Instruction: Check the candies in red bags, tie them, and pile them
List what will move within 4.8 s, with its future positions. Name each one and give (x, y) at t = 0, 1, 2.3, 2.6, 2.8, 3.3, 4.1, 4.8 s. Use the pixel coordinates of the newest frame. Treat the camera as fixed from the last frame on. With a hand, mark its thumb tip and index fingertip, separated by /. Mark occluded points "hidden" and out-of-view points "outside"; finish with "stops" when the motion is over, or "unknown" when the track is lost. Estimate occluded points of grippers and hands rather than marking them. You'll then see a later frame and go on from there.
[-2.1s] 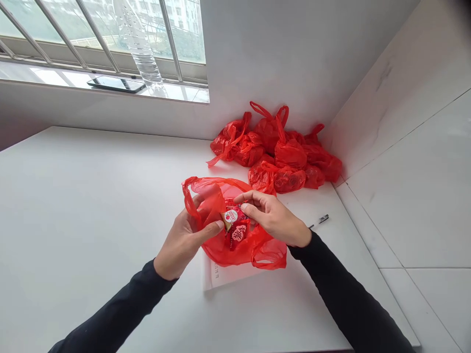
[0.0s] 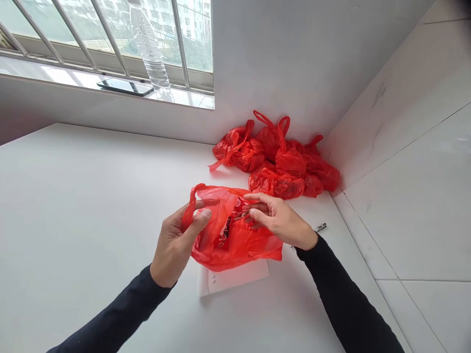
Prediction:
red plastic bag of candies: (234, 231) (234, 233) (230, 220) (245, 205) (261, 220) (308, 271) (285, 260) (263, 251)
left hand: (210, 212)/(215, 208) (211, 218)/(221, 203) (209, 189)/(210, 193) (197, 149)/(194, 137) (183, 120)/(196, 130) (296, 217)/(281, 232) (279, 199)/(266, 234) (239, 221)/(259, 206)
right hand: (249, 211)/(243, 199) (264, 224)/(259, 221) (272, 254)/(253, 234) (316, 182)/(304, 190) (365, 168)/(339, 181) (343, 207)/(320, 210) (294, 204)/(289, 203) (268, 205)/(252, 199)

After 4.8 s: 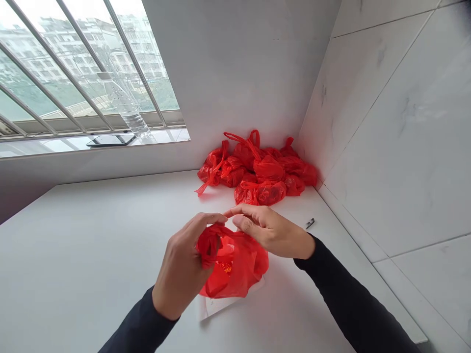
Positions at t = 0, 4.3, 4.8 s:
left hand: (215, 242)/(227, 225) (245, 210)/(242, 202) (237, 204)/(235, 205)

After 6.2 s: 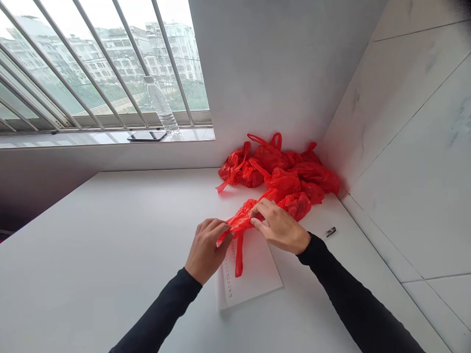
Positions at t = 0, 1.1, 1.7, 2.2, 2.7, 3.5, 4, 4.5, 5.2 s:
red plastic bag of candies: (244, 219) (231, 222) (241, 220) (237, 219) (245, 223) (242, 258) (248, 265) (235, 265) (236, 277)
left hand: (230, 233)/(233, 234) (201, 211)/(205, 216) (213, 215)/(218, 210) (193, 205)/(202, 207) (173, 203)/(191, 196) (207, 233)/(195, 242) (227, 250)/(199, 286) (207, 235)/(197, 261) (227, 263)/(220, 228)
right hand: (254, 219)/(254, 221) (266, 209)/(262, 210) (272, 196)/(268, 199) (269, 198)/(266, 201) (288, 209)/(278, 219) (312, 240)/(304, 257) (274, 268)/(269, 257) (275, 266)/(249, 259) (249, 255)/(250, 258)

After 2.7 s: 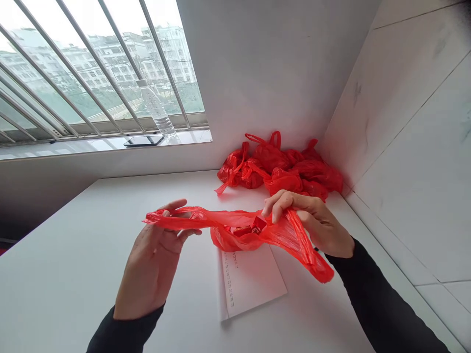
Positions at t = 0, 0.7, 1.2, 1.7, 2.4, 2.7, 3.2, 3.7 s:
red plastic bag of candies: (241, 231) (238, 274) (247, 276) (234, 276) (235, 289) (234, 291) (237, 288) (239, 289)
left hand: (164, 213)/(184, 203) (200, 245)/(189, 254) (223, 263)/(194, 303) (199, 248)/(190, 276) (222, 278)/(216, 237) (224, 274)/(213, 237) (223, 268)/(214, 238) (229, 269)/(222, 236)
right hand: (288, 214)/(278, 226) (315, 256)/(307, 269) (276, 277)/(271, 264) (278, 274)/(250, 267) (249, 262)/(251, 265) (250, 274)/(248, 274) (253, 279)/(248, 282) (247, 275)/(244, 273)

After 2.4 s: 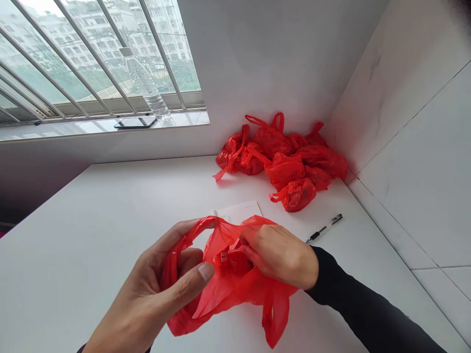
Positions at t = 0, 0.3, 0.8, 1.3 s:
left hand: (217, 265)/(211, 222) (218, 261)/(208, 223) (217, 255)/(208, 224) (224, 256)/(217, 222)
right hand: (247, 247)/(249, 251) (247, 260)/(245, 259) (250, 264)/(245, 267) (244, 260)/(241, 258)

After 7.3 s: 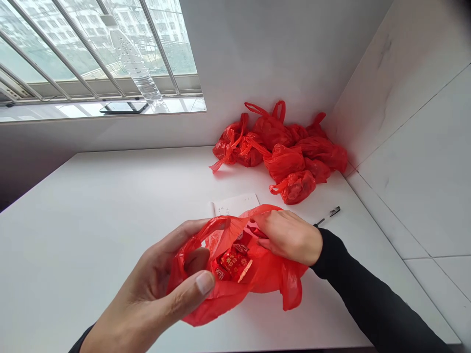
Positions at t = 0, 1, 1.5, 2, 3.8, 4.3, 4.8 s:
red plastic bag of candies: (237, 265) (236, 265) (228, 241) (261, 252) (269, 252) (274, 252) (279, 251)
left hand: (219, 264)/(225, 224) (215, 252)/(216, 233) (151, 214)/(154, 185) (111, 195)/(136, 198) (249, 218)/(244, 243) unknown
right hand: (261, 238)/(260, 235) (266, 268)/(257, 257) (285, 237)/(261, 229) (365, 194)/(349, 214) unknown

